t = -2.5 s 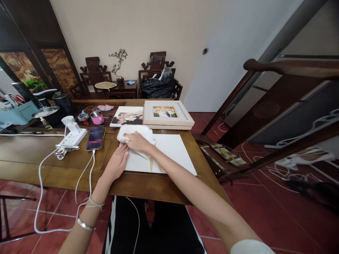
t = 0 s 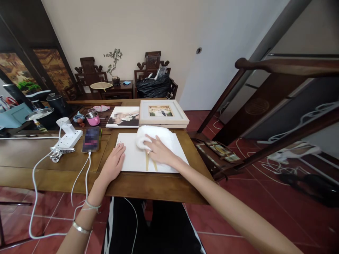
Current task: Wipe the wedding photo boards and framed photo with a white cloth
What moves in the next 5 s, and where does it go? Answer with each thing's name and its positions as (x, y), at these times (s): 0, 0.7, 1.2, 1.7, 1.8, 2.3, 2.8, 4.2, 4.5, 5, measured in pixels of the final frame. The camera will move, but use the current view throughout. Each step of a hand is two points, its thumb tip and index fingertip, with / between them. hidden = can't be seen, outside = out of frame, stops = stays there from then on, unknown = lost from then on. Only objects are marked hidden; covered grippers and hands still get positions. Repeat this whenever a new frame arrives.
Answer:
white cloth: (156, 140) (151, 137) (151, 162) (145, 140) (145, 145) (150, 145) (140, 161) (175, 154) (176, 155) (173, 143)
left hand: (125, 154)/(128, 147) (125, 154)/(128, 147) (125, 155)/(128, 147) (125, 155)/(128, 147) (124, 154)/(127, 147) (125, 154)/(128, 146) (120, 150)/(121, 140) (125, 155)/(127, 148) unknown
right hand: (149, 150)/(142, 147) (145, 147)/(138, 143) (148, 187)/(139, 184) (133, 151)/(128, 146) (133, 161)/(128, 155) (142, 157)/(137, 152) (139, 183)/(130, 184) (179, 163)/(172, 160) (180, 162)/(172, 158) (173, 147)/(168, 149)

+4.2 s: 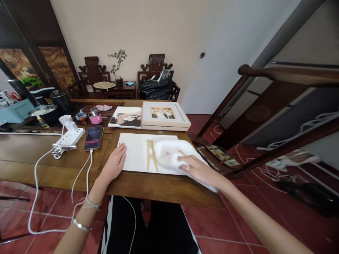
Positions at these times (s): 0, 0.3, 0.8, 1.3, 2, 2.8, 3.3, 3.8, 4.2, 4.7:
white cloth: (176, 156) (177, 156) (174, 144) (179, 156) (180, 157) (163, 146) (159, 147) (155, 157) (152, 146) (149, 162)
right hand: (180, 165)/(173, 162) (181, 164)/(173, 159) (175, 149)/(169, 150) (184, 163)/(176, 160) (183, 163)/(174, 160) (156, 155)/(150, 157) (154, 157)/(147, 156) (149, 173)/(142, 171) (145, 154)/(139, 153) (141, 184)/(135, 180)

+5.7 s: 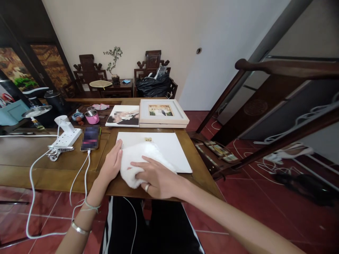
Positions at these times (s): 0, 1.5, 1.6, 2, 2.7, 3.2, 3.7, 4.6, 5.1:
white cloth: (144, 162) (177, 150) (176, 148) (170, 140) (169, 141) (164, 161) (155, 139) (145, 138) (175, 148)
right hand: (144, 183)/(136, 185) (184, 156)/(176, 152) unknown

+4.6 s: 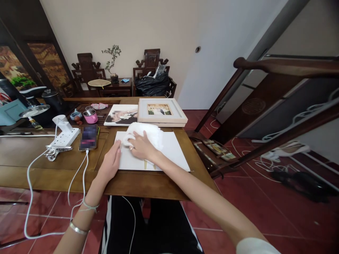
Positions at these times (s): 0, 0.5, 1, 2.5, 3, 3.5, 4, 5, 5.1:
white cloth: (143, 138) (173, 147) (182, 144) (192, 133) (178, 165) (179, 170) stops
dark bride photo board with white back: (151, 150) (151, 151) (153, 148) (138, 168) (116, 159) (114, 157) (112, 145) (120, 124) (118, 125)
light couple portrait photo board: (122, 115) (122, 115) (122, 115) (122, 115) (122, 115) (121, 113) (119, 109) stops
left hand: (120, 151)/(122, 142) (118, 152)/(117, 146) (112, 142)/(121, 141) (114, 194)/(113, 191) (102, 185)/(95, 173) (102, 181)/(94, 172) (101, 163)/(95, 157) (119, 129)/(115, 128) (120, 128)/(116, 126)
right hand: (131, 148)/(127, 144) (172, 157)/(167, 159) (177, 151)/(171, 151) (189, 131)/(192, 127) (168, 178)/(169, 177) (130, 128)/(128, 122) (127, 117)/(126, 116) (129, 115)/(123, 112) (128, 118)/(123, 115)

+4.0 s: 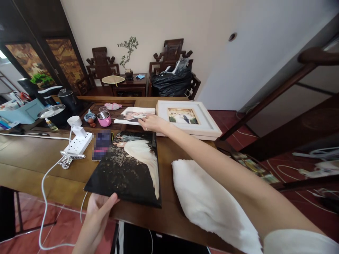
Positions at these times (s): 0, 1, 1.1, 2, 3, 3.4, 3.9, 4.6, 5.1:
white cloth: (209, 201) (209, 201) (209, 201) (209, 201) (209, 201) (209, 201) (203, 196) (213, 199) (218, 191)
dark bride photo board with white back: (129, 164) (136, 132) (134, 133) (138, 133) stops
light couple portrait photo board: (136, 116) (137, 113) (137, 115) (142, 116) (142, 119) stops
framed wedding photo: (184, 116) (184, 116) (184, 116) (184, 116) (192, 107) (189, 110) (148, 142) (129, 166) (127, 176)
left hand: (117, 191)/(109, 176) (134, 137)/(130, 136) (135, 135)/(131, 133) (135, 124)/(134, 127) (166, 115)/(162, 118) (158, 117)/(155, 120) (114, 155)/(112, 155) (91, 184)/(90, 181) (88, 193)/(88, 190)
right hand: (144, 124)/(142, 123) (147, 122)/(140, 118) (146, 125)/(139, 121) (160, 123)/(155, 120) (222, 119)/(223, 122) (234, 121)/(232, 124) (216, 179)/(223, 181) (236, 201)/(263, 187) (204, 213)/(194, 203)

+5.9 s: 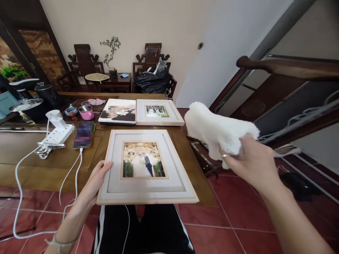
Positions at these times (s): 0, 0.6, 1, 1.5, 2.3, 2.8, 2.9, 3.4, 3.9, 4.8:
white cloth: (218, 133) (183, 141) (171, 143) (173, 154) (180, 146) (177, 136) (173, 143) (178, 159) (173, 142) (173, 133)
framed wedding photo: (144, 160) (149, 165) (151, 167) (151, 167) (151, 167) (149, 162) (150, 161) (150, 160) (148, 158) (148, 155)
left hand: (114, 161)/(110, 167) (126, 158)/(122, 154) (156, 145)/(149, 141) (153, 144)/(157, 144) (153, 131)/(147, 121) (126, 158)/(126, 146) (123, 159)/(127, 149) (120, 158)/(127, 150) (120, 157)/(132, 151) (124, 153)/(131, 145)
right hand: (218, 147)/(228, 140) (183, 149)/(202, 123) (170, 156)/(182, 134) (180, 153)/(183, 138) (179, 154)/(184, 129) (194, 149)/(177, 146) (187, 156)/(169, 152) (189, 180)/(163, 175) (181, 161)/(163, 152) (176, 147)/(162, 137)

